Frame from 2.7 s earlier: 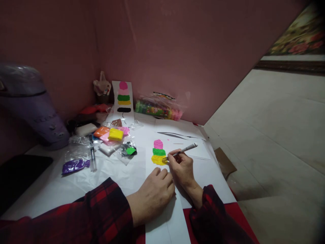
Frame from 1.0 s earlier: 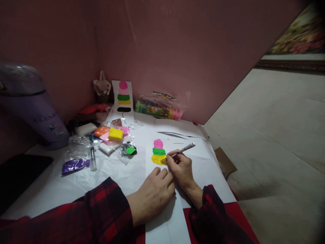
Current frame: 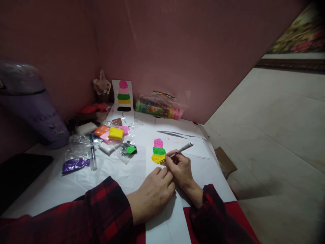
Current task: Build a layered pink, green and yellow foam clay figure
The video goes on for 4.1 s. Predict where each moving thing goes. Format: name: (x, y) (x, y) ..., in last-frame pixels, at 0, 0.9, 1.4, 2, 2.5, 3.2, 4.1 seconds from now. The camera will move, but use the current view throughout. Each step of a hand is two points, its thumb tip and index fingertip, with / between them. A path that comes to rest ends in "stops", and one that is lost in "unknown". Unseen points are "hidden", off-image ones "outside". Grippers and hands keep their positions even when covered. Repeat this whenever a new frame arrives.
metal fork: (177, 153) (177, 152) (178, 153) (177, 152) (185, 149) (169, 161) (150, 155)
left hand: (173, 188)/(171, 187) (172, 188)/(171, 187) (172, 188)/(171, 187) (172, 188)/(171, 187) (175, 188)/(172, 188) (169, 167)/(170, 169) (155, 155)/(156, 157)
right hand: (167, 156)/(167, 159) (168, 155)/(167, 159) (170, 157)/(167, 158) (169, 157)/(167, 158) (173, 151)/(171, 148) (169, 168)/(175, 147) (174, 147)/(170, 156)

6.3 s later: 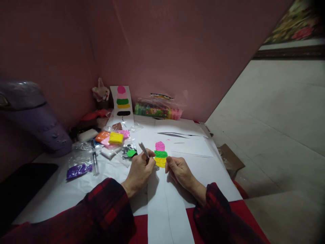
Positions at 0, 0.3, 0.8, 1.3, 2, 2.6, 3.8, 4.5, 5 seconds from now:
metal fork: (148, 157) (148, 156) (146, 154) (145, 154) (145, 153) (143, 152) (146, 152) (143, 150) (143, 150)
left hand: (152, 158)/(154, 158) (151, 158)/(154, 157) (148, 156)/(151, 155) (149, 157)/(152, 156) (148, 156)/(151, 155) (146, 154)/(148, 153) (149, 151)/(151, 151) (146, 150)/(148, 149) (147, 150)/(149, 150)

